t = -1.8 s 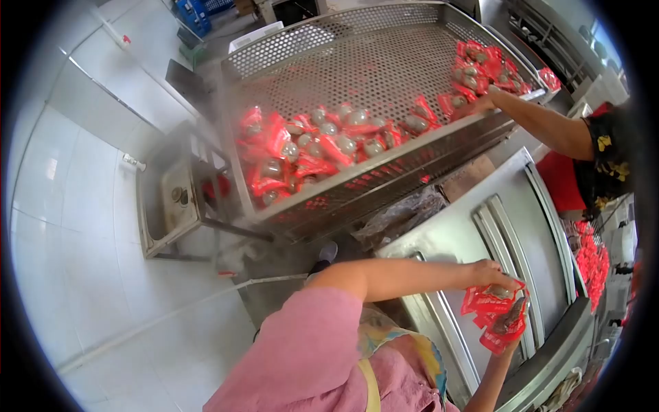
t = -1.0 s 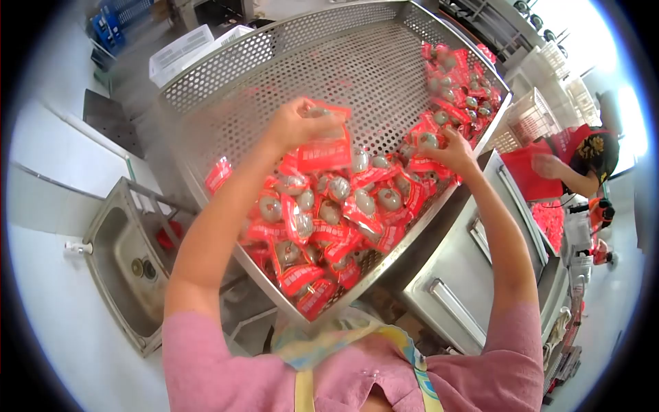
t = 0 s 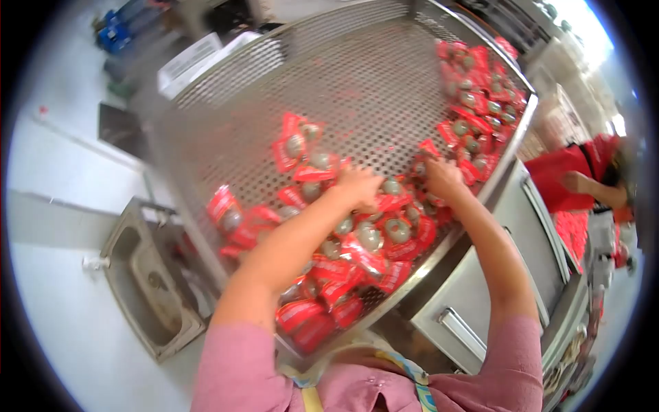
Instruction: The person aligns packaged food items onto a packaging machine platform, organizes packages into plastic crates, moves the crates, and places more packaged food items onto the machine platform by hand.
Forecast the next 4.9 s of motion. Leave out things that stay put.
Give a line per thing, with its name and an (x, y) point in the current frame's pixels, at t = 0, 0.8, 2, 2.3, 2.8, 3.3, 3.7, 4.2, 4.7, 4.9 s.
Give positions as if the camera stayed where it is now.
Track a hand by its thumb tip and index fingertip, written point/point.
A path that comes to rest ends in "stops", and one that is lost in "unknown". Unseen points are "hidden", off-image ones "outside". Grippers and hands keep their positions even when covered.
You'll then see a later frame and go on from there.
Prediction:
left hand: (368, 205)/(377, 185) (234, 220)/(238, 197) (234, 216)/(228, 202) (280, 174)/(277, 148) (300, 179)/(305, 155) (309, 181)/(310, 171) (511, 373)/(527, 366) outside outside outside
right hand: (431, 184)/(430, 164) (332, 185)/(325, 166) (278, 176)/(292, 147) (296, 179)/(308, 172) (399, 215)/(411, 192) (420, 389)/(433, 381) outside outside outside outside

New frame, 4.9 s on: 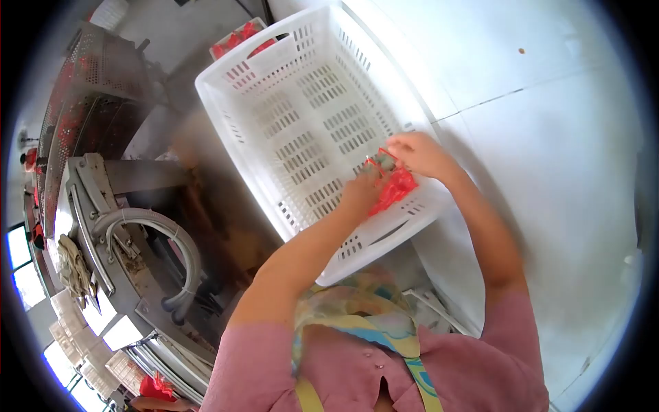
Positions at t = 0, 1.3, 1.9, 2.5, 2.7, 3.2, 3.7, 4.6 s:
red and clear egg packet: hidden hidden (356, 160) (183, 359) (193, 405) (214, 397) (228, 397) (243, 406)
red and clear egg packet: hidden hidden hidden (216, 286) (168, 376) (181, 370) (183, 386) (184, 387)
left hand: (367, 204)/(385, 175) (339, 177)/(342, 173) (320, 168)/(327, 153) (178, 398)/(169, 401) outside outside outside outside
right hand: (394, 154)/(392, 149) (379, 207)/(379, 174) (388, 167)/(388, 167) (207, 351)/(206, 350) outside (182, 394)/(181, 393) outside outside

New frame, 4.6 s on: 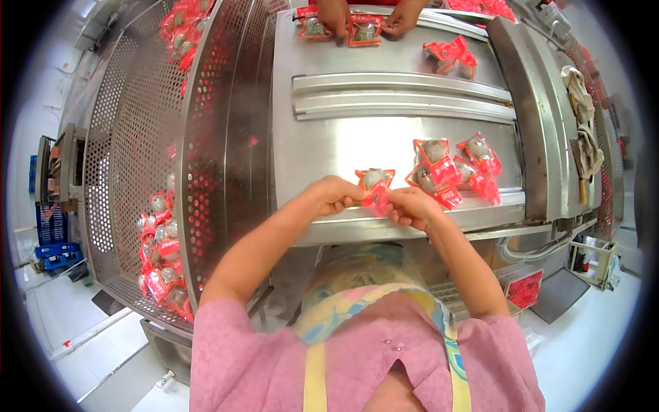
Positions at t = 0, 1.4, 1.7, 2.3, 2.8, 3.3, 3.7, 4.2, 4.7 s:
red and clear egg packet: (376, 186) (334, 187) (329, 189) (329, 189) (324, 189) stops
red and clear egg packet: (430, 185) (430, 185) (430, 185) (432, 185) (418, 183) (399, 176) (378, 172) (376, 182) (377, 186)
left hand: (367, 192)/(361, 195) (311, 193)/(310, 185) (307, 193)/(301, 181) (344, 216)/(345, 205) (419, 188)/(422, 192) (387, 192)/(386, 184) (360, 190)/(360, 166) (355, 181)/(353, 169) (372, 219)/(381, 202)
right hand: (385, 188)/(384, 202) (352, 198)/(362, 197) (347, 198)/(356, 199) (451, 201)/(455, 196) (437, 187)/(435, 193) (416, 184)/(421, 191) (394, 185)/(407, 189) (396, 189)/(403, 192) (434, 184)/(433, 179)

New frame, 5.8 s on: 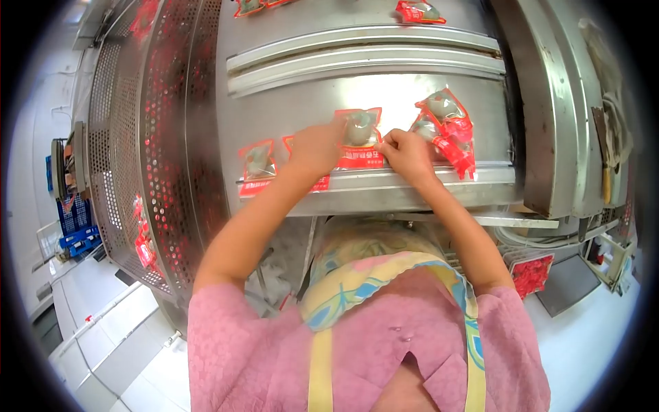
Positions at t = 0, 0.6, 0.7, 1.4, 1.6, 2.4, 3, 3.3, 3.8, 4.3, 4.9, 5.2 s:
red and clear egg packet: (359, 136) (360, 147) (358, 152) stops
red and clear egg packet: (440, 138) (440, 138) (440, 138) (440, 138) (433, 138) (405, 144) (408, 135) (411, 129) (414, 140) (411, 152) stops
red and clear egg packet: hidden hidden hidden hidden hidden (484, 133) (484, 133) (484, 133) (484, 133) (484, 133) (490, 141) (496, 143)
left hand: (342, 151)/(340, 124) (332, 150)/(327, 138) (332, 153)/(326, 144) (422, 145)/(425, 155) (431, 131)/(439, 142) (408, 154)/(398, 153) (388, 148)/(384, 132) (394, 141)/(392, 116) (389, 153)/(387, 125) (388, 149)/(383, 133) (461, 153)/(459, 150) (467, 144)/(468, 148)
right hand: (379, 146)/(390, 149) (379, 154)/(388, 157) (377, 157)/(385, 157) (461, 134)/(471, 112) (461, 136)/(465, 118) (426, 147)/(427, 160) (434, 147)/(441, 149) (433, 147)/(439, 149) (435, 158)/(445, 161) (440, 158)/(443, 159) (483, 144)/(483, 153) (482, 150)/(486, 158)

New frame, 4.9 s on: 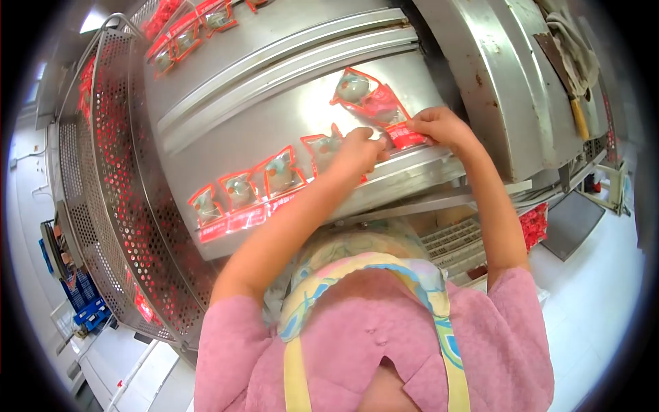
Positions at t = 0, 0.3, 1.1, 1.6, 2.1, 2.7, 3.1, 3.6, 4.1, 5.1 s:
red and clear egg packet: (395, 125) (403, 124) (403, 135) (402, 134) (408, 119) (415, 117) (420, 123) (420, 123) (418, 127) (434, 127)
red and clear egg packet: (360, 92) (360, 92) (360, 92) (360, 92) (360, 92) (360, 92) (360, 92) (360, 92) (360, 92) (373, 86)
left hand: (382, 143)/(382, 140) (389, 131)/(392, 134) (397, 138)/(386, 144) (396, 135)/(395, 138) (397, 140)/(387, 133) (401, 137)/(391, 118) (405, 143)/(396, 126) (400, 130)/(394, 118) (404, 133)/(393, 124) (430, 149)/(425, 136)
right hand: (408, 124)/(413, 133) (407, 131)/(416, 138) (420, 133)/(429, 144) (418, 140)/(425, 147) (432, 124)/(437, 125) (439, 127)/(442, 124) (446, 132)/(445, 127) (442, 120)/(440, 118) (434, 119)/(439, 120) (406, 70)/(397, 55)

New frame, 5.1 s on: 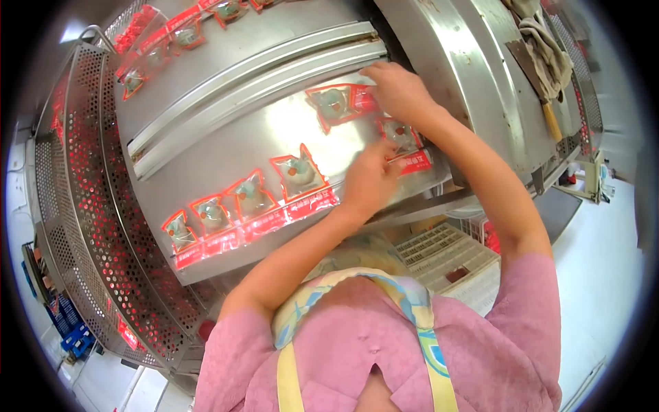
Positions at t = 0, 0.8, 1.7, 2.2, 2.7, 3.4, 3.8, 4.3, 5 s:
red and clear egg packet: (341, 103) (352, 129) (344, 143) (351, 156) (352, 155) (351, 161) stops
left hand: (400, 166)/(394, 152) (353, 147)/(350, 145) (332, 168)/(323, 141) (329, 162)/(323, 152) (364, 195)/(376, 185) (343, 230)/(339, 212) (307, 221)/(309, 220) (318, 240)/(312, 233) (292, 251)/(286, 232)
right hand: (374, 86)/(366, 71) (379, 137)/(387, 139) (368, 156)/(373, 153) (375, 153)/(386, 155) (411, 173)/(411, 167) (394, 210)/(395, 190) (360, 203)/(361, 199) (437, 264)/(436, 258) (575, 173)/(574, 152)

